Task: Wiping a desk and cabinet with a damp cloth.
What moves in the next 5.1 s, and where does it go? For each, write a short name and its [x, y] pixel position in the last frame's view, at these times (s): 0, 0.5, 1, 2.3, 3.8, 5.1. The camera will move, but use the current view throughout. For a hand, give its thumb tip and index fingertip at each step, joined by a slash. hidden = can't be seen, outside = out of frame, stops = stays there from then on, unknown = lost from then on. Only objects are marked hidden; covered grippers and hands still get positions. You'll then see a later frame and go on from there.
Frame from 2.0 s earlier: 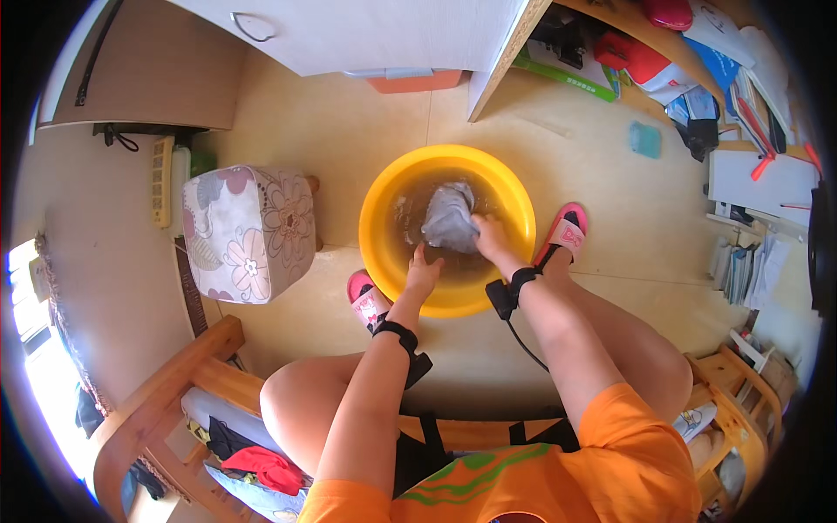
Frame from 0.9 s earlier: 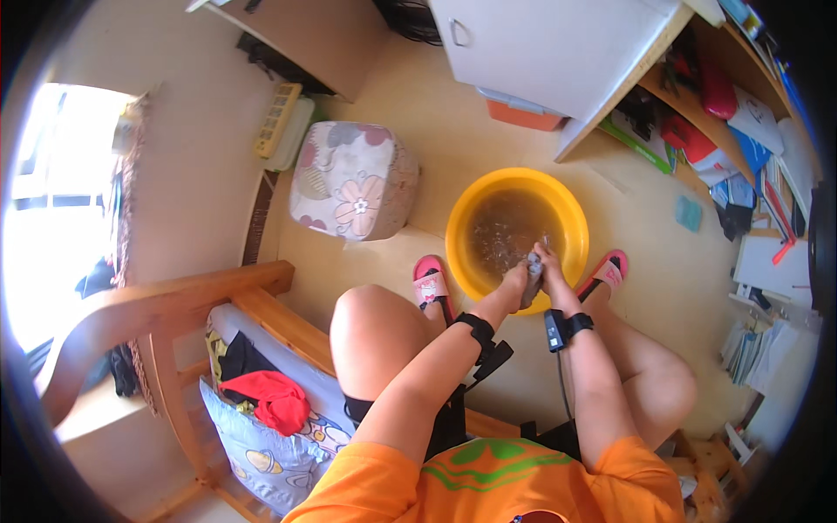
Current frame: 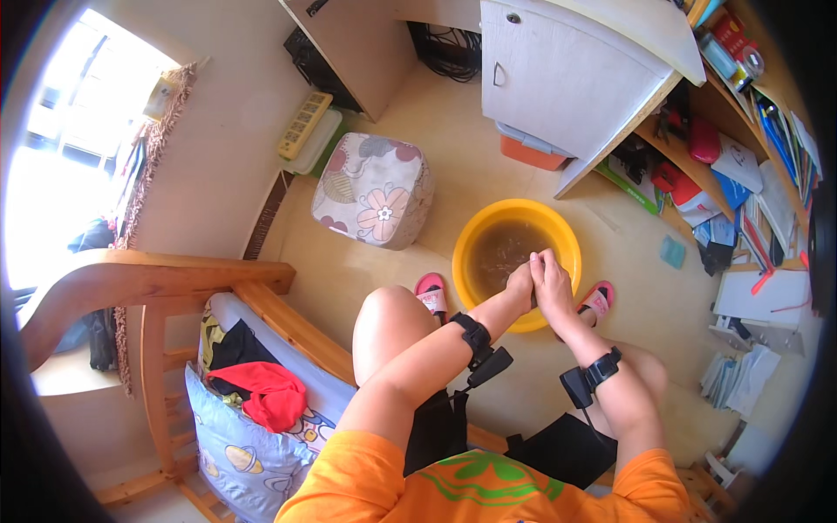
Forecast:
gray cleaning cloth: [491, 271] [424, 262] hidden [500, 258] [539, 23] [606, 94]
left hand: [537, 256]/[550, 261] [542, 250]/[555, 255] [547, 255]/[558, 259] [570, 267]/[572, 254] [514, 312]/[516, 292] [522, 313]/[523, 294]
right hand: [533, 256]/[540, 260] [544, 248]/[545, 254] [548, 252]/[548, 259] [564, 247]/[546, 249] [538, 33]/outside [613, 108]/[579, 78]

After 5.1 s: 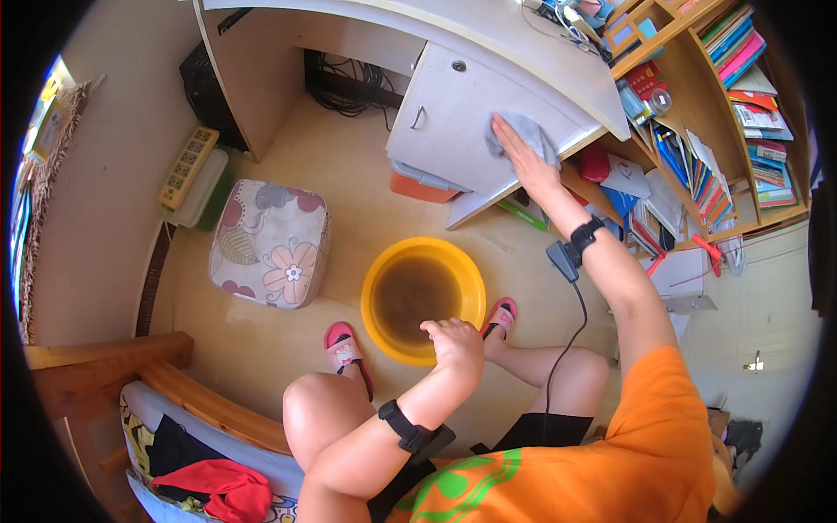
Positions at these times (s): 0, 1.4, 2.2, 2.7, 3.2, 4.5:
gray cleaning cloth: [522, 137] [471, 113] [551, 147] [570, 135] [468, 160] [463, 144]
left hand: [456, 350]/[451, 331] [458, 362]/[454, 342] [454, 362]/[450, 343] [456, 359]/[452, 339] [464, 361]/[456, 345] [477, 349]/[469, 331]
right hand: [526, 149]/[497, 122] [490, 124]/[457, 101] [550, 161]/[537, 127] [549, 153]/[534, 124] [469, 169]/[440, 158] [470, 151]/[435, 142]

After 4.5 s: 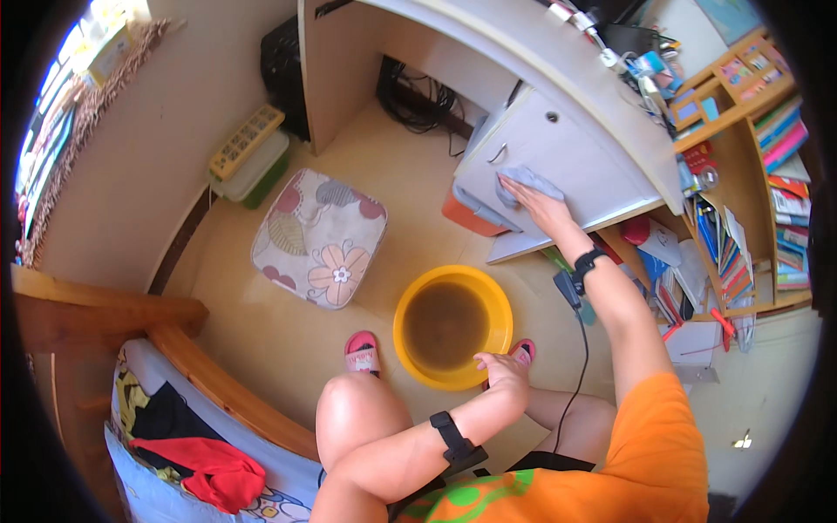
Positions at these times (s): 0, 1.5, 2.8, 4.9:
gray cleaning cloth: [528, 187] [528, 352] [756, 306] outside
floral cube stool: [319, 238] [324, 255] [156, 497] hidden
left hand: [503, 384]/[497, 365] [290, 303]/[293, 316] unknown
right hand: [533, 195]/[503, 179] [555, 350]/[537, 335] [772, 298]/[758, 266] outside

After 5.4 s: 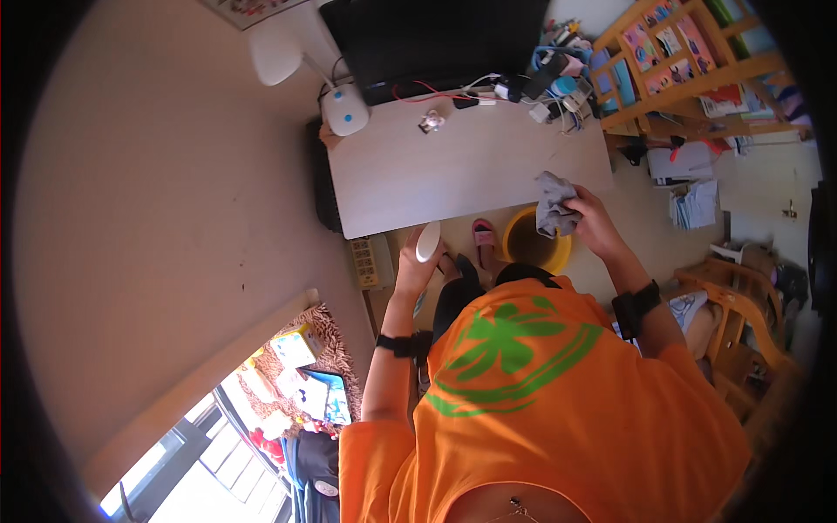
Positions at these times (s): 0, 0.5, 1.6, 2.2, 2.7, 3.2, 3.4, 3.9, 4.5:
gray cleaning cloth: [555, 205] [579, 217] [440, 181] [459, 159] [525, 140] [527, 134] [488, 159] [497, 164] [587, 185]
white spray bottle: [424, 265] [448, 247] [385, 276] [380, 270] [382, 268] [400, 253] [402, 257] [420, 257] [445, 247]
left hand: [439, 242]/[433, 230] [462, 216]/[454, 211] [390, 254]/[385, 241] [389, 250]/[387, 237] [394, 251]/[389, 235] [413, 243]/[408, 228] [417, 241]/[413, 226] [433, 248]/[429, 233] [461, 242]/[459, 225]
right hand: [569, 201]/[557, 187] [590, 215]/[582, 205] [428, 198]/[423, 181] [444, 180]/[442, 163] [497, 145]/[497, 128] [501, 144]/[499, 128] [473, 175]/[471, 158] [479, 174]/[477, 157] [575, 196]/[576, 181]

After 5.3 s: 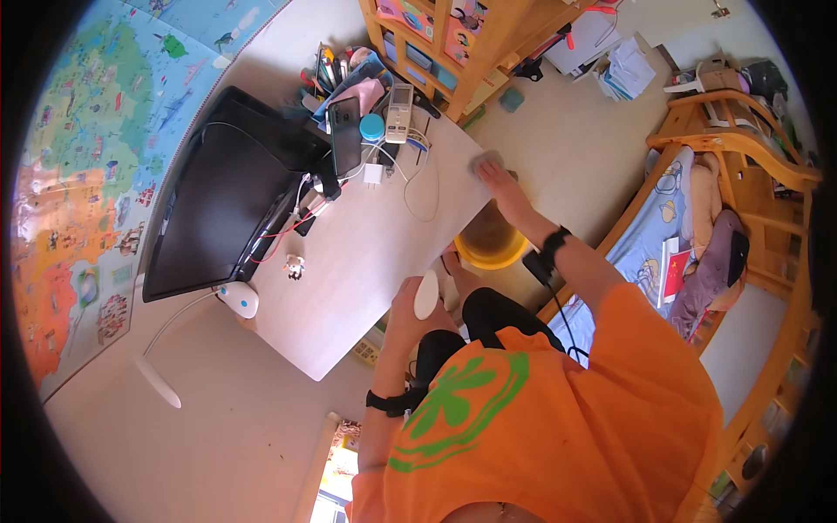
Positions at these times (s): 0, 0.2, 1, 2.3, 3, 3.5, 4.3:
gray cleaning cloth: [487, 165] [490, 169] [448, 128] [520, 214] [466, 209] [482, 175] [476, 184]
white spray bottle: [424, 306] [412, 316] [428, 319] [457, 255] [386, 329] [364, 365] [349, 371]
left hand: [439, 299]/[429, 282] [424, 306]/[415, 290] [442, 308]/[434, 294] [476, 227]/[467, 214] [395, 293]/[384, 283] [366, 328]/[358, 319] [351, 341]/[342, 333]
right hand: [489, 184]/[475, 165] [496, 188]/[482, 171] [463, 149]/[447, 138] [534, 230]/[521, 212] [460, 225]/[462, 203] [475, 190]/[486, 175] [466, 197]/[470, 182]

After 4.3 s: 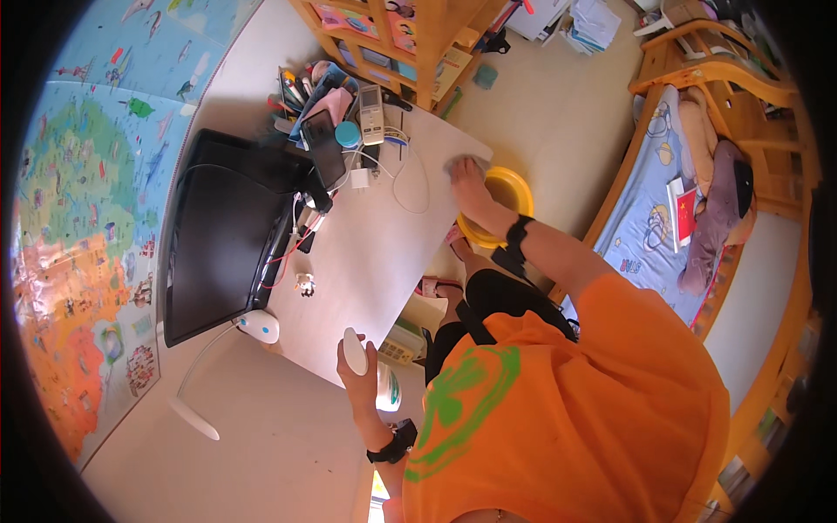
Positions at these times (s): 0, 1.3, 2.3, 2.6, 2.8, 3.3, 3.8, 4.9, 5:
gray cleaning cloth: [464, 166] [466, 140] [473, 165] [407, 285] [425, 239] [402, 276] [369, 301] [255, 315] [272, 324]
white spray bottle: [374, 374] [398, 368] [382, 388] [382, 393] [378, 403] [376, 396] [395, 423] [417, 429] [420, 430]
left hand: [371, 344]/[361, 338] [397, 340]/[387, 332] [384, 364]/[373, 357] [383, 373]/[371, 367] [377, 382]/[366, 377] [380, 388]/[365, 379] [396, 414]/[383, 410] [416, 423]/[406, 422] [418, 424]/[408, 423]
right hand: [457, 181]/[458, 165] [480, 156]/[462, 141] [467, 189]/[457, 172] [417, 292]/[405, 283] [430, 257]/[414, 245] [402, 303]/[385, 293] [376, 317]/[358, 317] [260, 316]/[250, 318] [277, 317]/[267, 322]

